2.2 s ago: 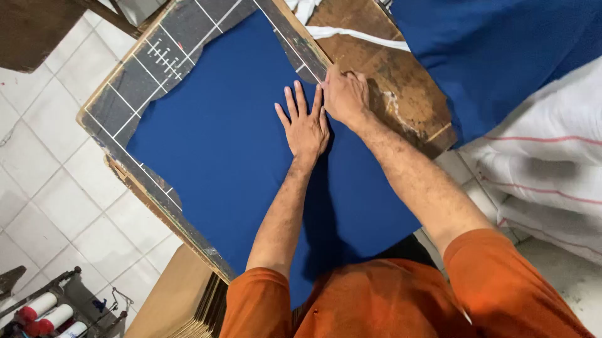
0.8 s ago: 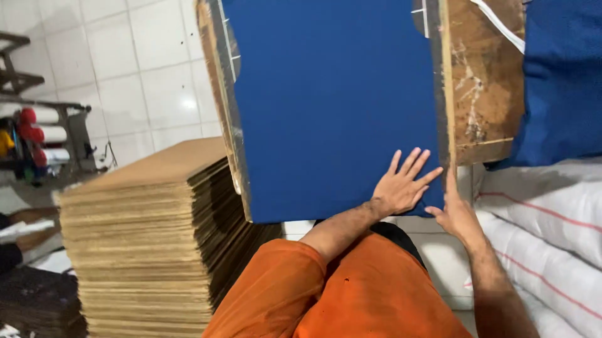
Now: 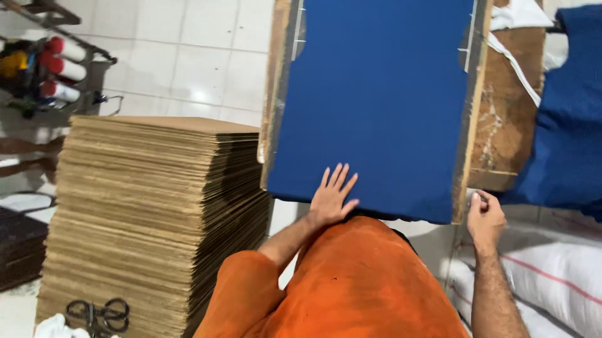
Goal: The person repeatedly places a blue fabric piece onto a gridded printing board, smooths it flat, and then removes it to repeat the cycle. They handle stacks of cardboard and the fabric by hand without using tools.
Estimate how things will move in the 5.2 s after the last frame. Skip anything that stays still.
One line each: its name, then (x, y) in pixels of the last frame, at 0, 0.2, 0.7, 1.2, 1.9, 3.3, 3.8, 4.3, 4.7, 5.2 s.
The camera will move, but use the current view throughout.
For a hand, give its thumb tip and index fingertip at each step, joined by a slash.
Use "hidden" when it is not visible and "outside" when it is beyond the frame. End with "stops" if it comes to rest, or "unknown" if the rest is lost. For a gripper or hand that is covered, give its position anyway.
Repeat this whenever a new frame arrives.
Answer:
black gridded printing board: (179, 124) (179, 124) (179, 124) (162, 119) (161, 113) (211, 104) (316, 122) (377, 92) (374, 86) (380, 90)
left hand: (358, 201)/(357, 174) (353, 217)/(367, 206) (211, 230)/(205, 226) (180, 262)/(143, 278) (179, 262)/(140, 278) (139, 247)/(153, 253) (219, 221)/(219, 224) (274, 152)/(266, 153) (271, 163)/(261, 149) (276, 159)/(263, 148)
right hand: (476, 196)/(478, 193) (427, 174)/(426, 171) (296, 157)/(295, 153) (202, 124)/(205, 124) (187, 119)/(179, 111) (412, 150)/(384, 168) (455, 205)/(451, 215) (476, 196)/(478, 195) (455, 194)/(471, 187) (463, 196)/(484, 184)

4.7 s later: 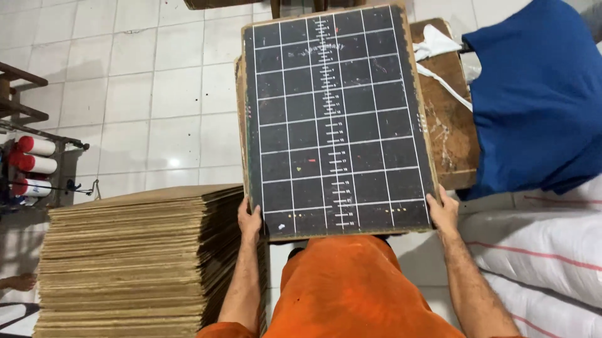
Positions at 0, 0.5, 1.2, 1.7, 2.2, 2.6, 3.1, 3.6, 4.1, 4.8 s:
blue fabric shirt panel: (536, 103) (536, 103) (536, 103) (536, 103) (536, 103) (536, 103) (536, 103) (553, 112) (561, 109) outside
left hand: (259, 206)/(247, 195) (263, 201)/(249, 194) (307, 169)/(301, 167) (282, 154)/(279, 155) (258, 211)/(249, 211) (250, 213)/(253, 223) (246, 210)/(252, 225) (307, 224)/(280, 218) (389, 208)/(370, 189) (496, 198)/(489, 189)
right hand: (427, 194)/(438, 184) (433, 193)/(446, 179) (434, 193)/(446, 177) (433, 193)/(446, 178) (433, 192)/(444, 176) (450, 187)/(453, 190) (445, 192)/(437, 209) (455, 194)/(467, 198) (474, 213)/(477, 203) (505, 203)/(502, 205)

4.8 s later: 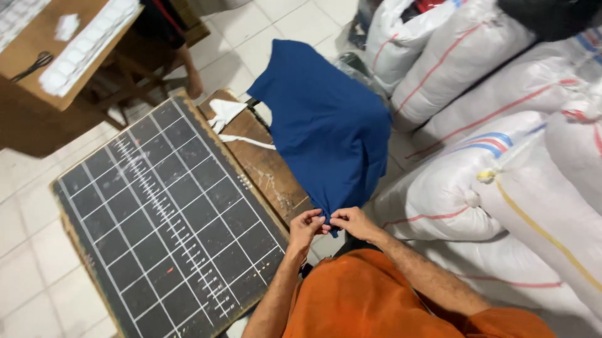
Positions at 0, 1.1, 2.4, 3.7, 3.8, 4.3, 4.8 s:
blue fabric shirt panel: (325, 127) (364, 101) outside (43, 179) (39, 157) (18, 174) (27, 213)
left hand: (324, 219)/(320, 210) (302, 178)/(302, 175) outside outside outside (79, 247)/(66, 234) (122, 306)/(116, 289)
right hand: (330, 221)/(330, 222) (436, 76)/(425, 74) (381, 235)/(382, 224) (191, 78)/(196, 80) (160, 61)/(164, 47) (206, 142)/(198, 129) (256, 199)/(246, 190)

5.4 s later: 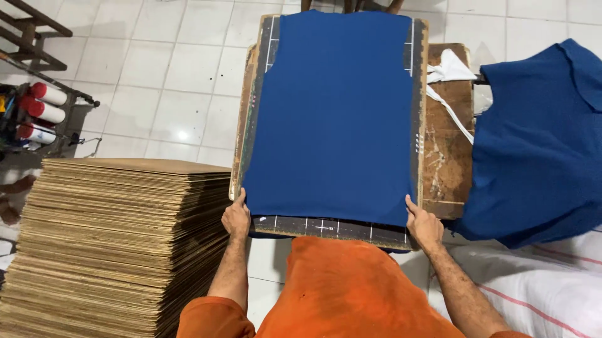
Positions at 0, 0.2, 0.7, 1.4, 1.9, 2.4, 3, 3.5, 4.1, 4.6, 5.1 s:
blue fabric shirt panel: (334, 117) (333, 122) (331, 131) (331, 140) (329, 146) (329, 148) (328, 149) (334, 147) stops
left hand: (242, 204)/(244, 189) (241, 211)/(243, 194) (237, 221)/(240, 202) (235, 225)/(219, 213) (235, 235)/(219, 222) (236, 238)/(221, 226) (237, 239)/(223, 226) (221, 209)/(235, 208) (225, 206)/(233, 211) (223, 200)/(218, 201) (272, 79)/(266, 80)
right hand: (410, 211)/(405, 198) (408, 215)/(405, 201) (407, 229)/(405, 214) (408, 250)/(430, 235) (404, 256)/(423, 244) (403, 259)/(420, 251) (400, 257)/(412, 257) (433, 217)/(418, 221) (419, 218)/(413, 222) (419, 219)/(416, 223) (408, 104)/(418, 101)

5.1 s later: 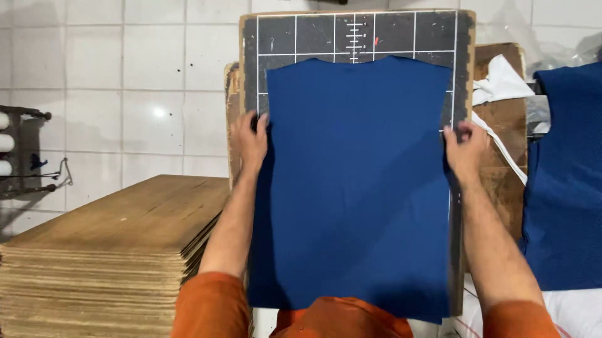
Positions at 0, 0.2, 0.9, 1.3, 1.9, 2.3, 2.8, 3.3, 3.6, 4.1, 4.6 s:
blue fabric shirt panel: (353, 183) (353, 183) (355, 171) (358, 171) (356, 164) (345, 178) (351, 193) (346, 175) (344, 175) (345, 172) (343, 183)
left hand: (264, 114)/(256, 113) (282, 73)/(261, 68) (270, 73)/(260, 77) (258, 70)/(243, 66) (312, 185)/(293, 160) (360, 251)/(349, 223) (407, 304)/(412, 286) (366, 191)/(341, 171) (434, 175)/(418, 144) (457, 303)/(458, 264) (400, 284)/(395, 262)
right hand: (445, 129)/(459, 125) (445, 77)/(464, 67) (447, 68)/(449, 67) (453, 62)/(466, 52) (406, 160)/(437, 146) (412, 247)/(445, 235) outside outside (476, 337)/(463, 330) outside outside

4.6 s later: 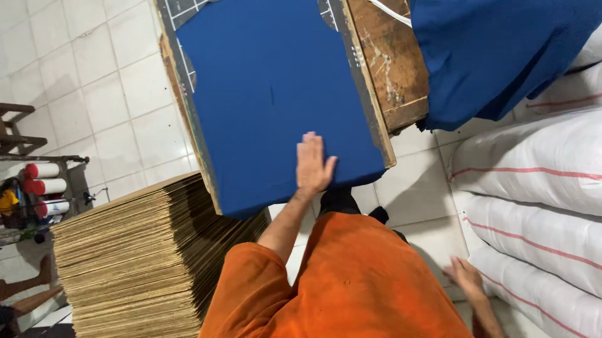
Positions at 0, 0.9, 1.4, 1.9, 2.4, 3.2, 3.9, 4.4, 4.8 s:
blue fabric shirt panel: (275, 99) (292, 102) (283, 93) (285, 99) (299, 101) stops
black gridded printing board: (127, 197) (127, 197) (127, 197) (127, 197) (127, 197) (127, 197) (130, 190) (139, 163) (31, 148)
left hand: (334, 157)/(319, 136) (288, 75)/(269, 51) (375, 177)/(376, 145) (292, 168)/(272, 158) (297, 290)/(299, 290) (185, 273)/(159, 282) (194, 280)/(167, 280) (199, 278)/(168, 279) (176, 265)/(162, 267)
right hand: (452, 258)/(448, 263) (381, 249)/(385, 245) (404, 277)/(405, 278) (433, 284)/(427, 292) (425, 223)/(424, 222) (191, 207)/(191, 206) (146, 184)/(133, 182) (129, 153)/(133, 149) (50, 139)/(46, 130)

